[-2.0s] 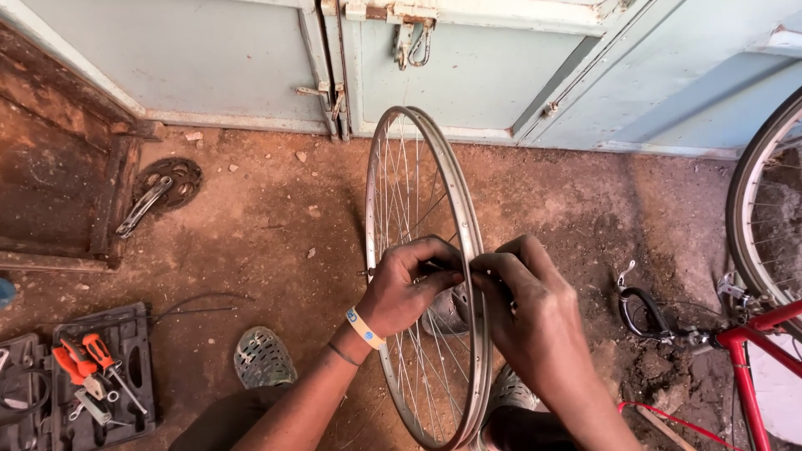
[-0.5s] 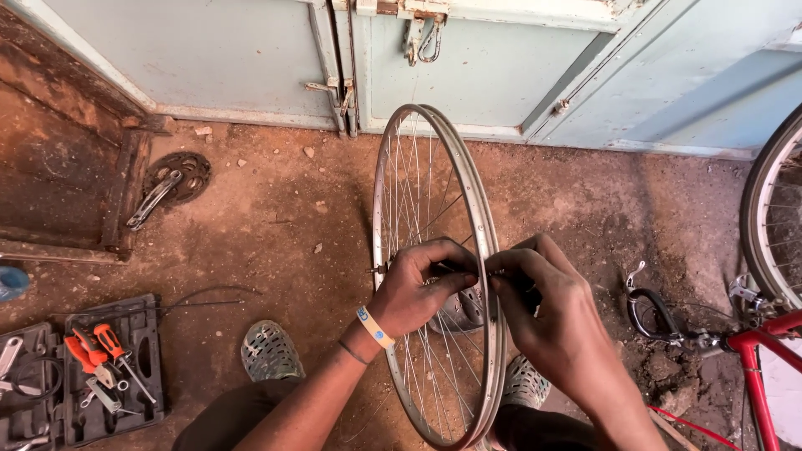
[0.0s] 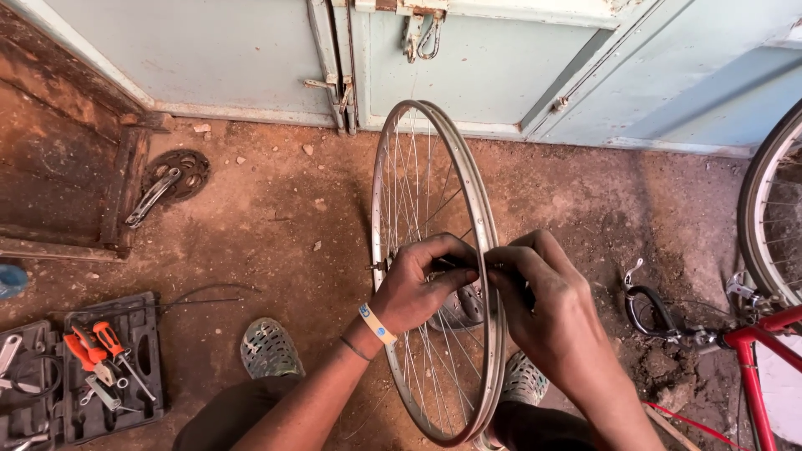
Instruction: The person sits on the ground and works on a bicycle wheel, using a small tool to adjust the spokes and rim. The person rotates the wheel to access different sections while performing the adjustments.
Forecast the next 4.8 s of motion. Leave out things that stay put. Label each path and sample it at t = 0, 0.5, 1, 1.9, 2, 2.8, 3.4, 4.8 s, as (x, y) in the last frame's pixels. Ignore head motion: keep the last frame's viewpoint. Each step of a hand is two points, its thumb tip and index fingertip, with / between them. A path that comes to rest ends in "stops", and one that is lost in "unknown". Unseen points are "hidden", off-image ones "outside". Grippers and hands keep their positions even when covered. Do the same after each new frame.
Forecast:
silver spoked bicycle wheel without tire: (437, 273) (432, 272) (431, 273) (435, 275) (436, 275) (438, 278) (441, 277) (406, 257)
left hand: (478, 275)/(481, 266) (477, 278)/(474, 268) (475, 273)/(476, 267) (473, 280)/(478, 274) (475, 280)/(481, 275) (469, 278)/(477, 278) (474, 277)/(481, 276) (409, 233)/(427, 239)
right hand: (492, 274)/(485, 255) (480, 279)/(479, 259) (484, 278)/(485, 252) (490, 283)/(488, 262) (489, 281)/(487, 268) (486, 285)/(490, 268) (490, 275)/(488, 269) (491, 290)/(494, 290)

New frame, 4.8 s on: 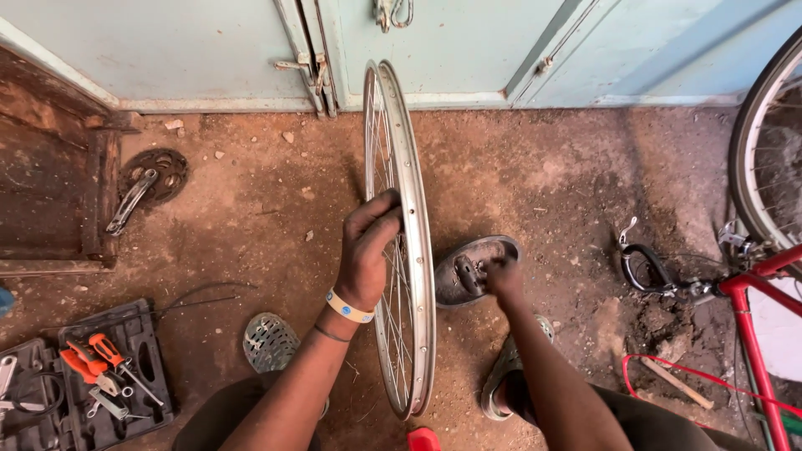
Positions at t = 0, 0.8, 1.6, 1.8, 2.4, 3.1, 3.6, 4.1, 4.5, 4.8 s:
silver spoked bicycle wheel without tire: (399, 238) (391, 254) (395, 272) stops
left hand: (399, 213)/(418, 217) (409, 262)/(412, 248) (409, 274)/(426, 281) (431, 268)/(440, 267) (421, 271)/(422, 258) (434, 276)/(439, 269) (431, 281)/(432, 266) (429, 282)/(430, 268) (424, 282)/(434, 271) (428, 284)/(425, 270)
right hand: (489, 263)/(491, 262) (422, 323)/(461, 277) (425, 307)/(424, 297) (425, 302)/(430, 263) (421, 308)/(433, 303) (425, 310)/(433, 302) (425, 313)/(435, 304) (421, 318)/(426, 291) (420, 318)/(426, 282) (422, 317)/(429, 297)

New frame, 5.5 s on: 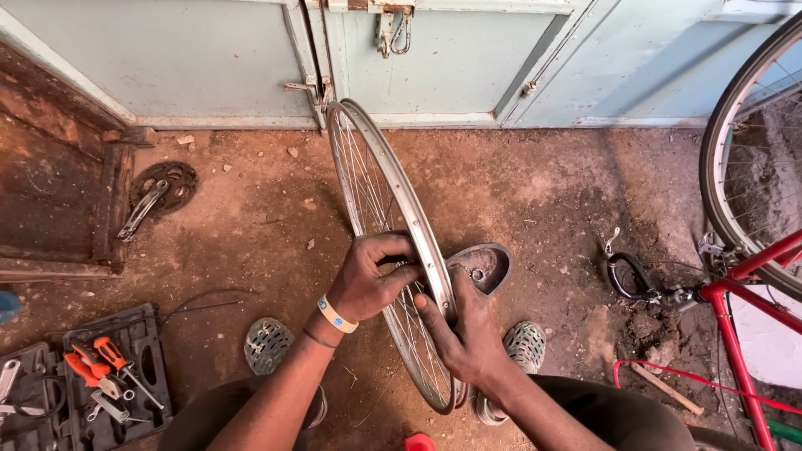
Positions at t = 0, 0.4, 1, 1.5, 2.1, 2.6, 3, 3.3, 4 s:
left hand: (428, 270)/(432, 264) (429, 272)/(436, 263) (422, 264)/(429, 255) (429, 257)/(424, 251) (437, 253)/(446, 214) (442, 258)/(446, 238) (441, 255)/(441, 250) (437, 261)/(442, 250) (440, 250)/(435, 250)
right hand: (419, 301)/(426, 287) (422, 301)/(426, 273) (446, 283)/(440, 280) (432, 256)/(428, 254) (432, 257)/(429, 244) (441, 250)/(443, 247) (442, 255)/(442, 241) (445, 254)/(443, 251) (447, 247)/(445, 242)

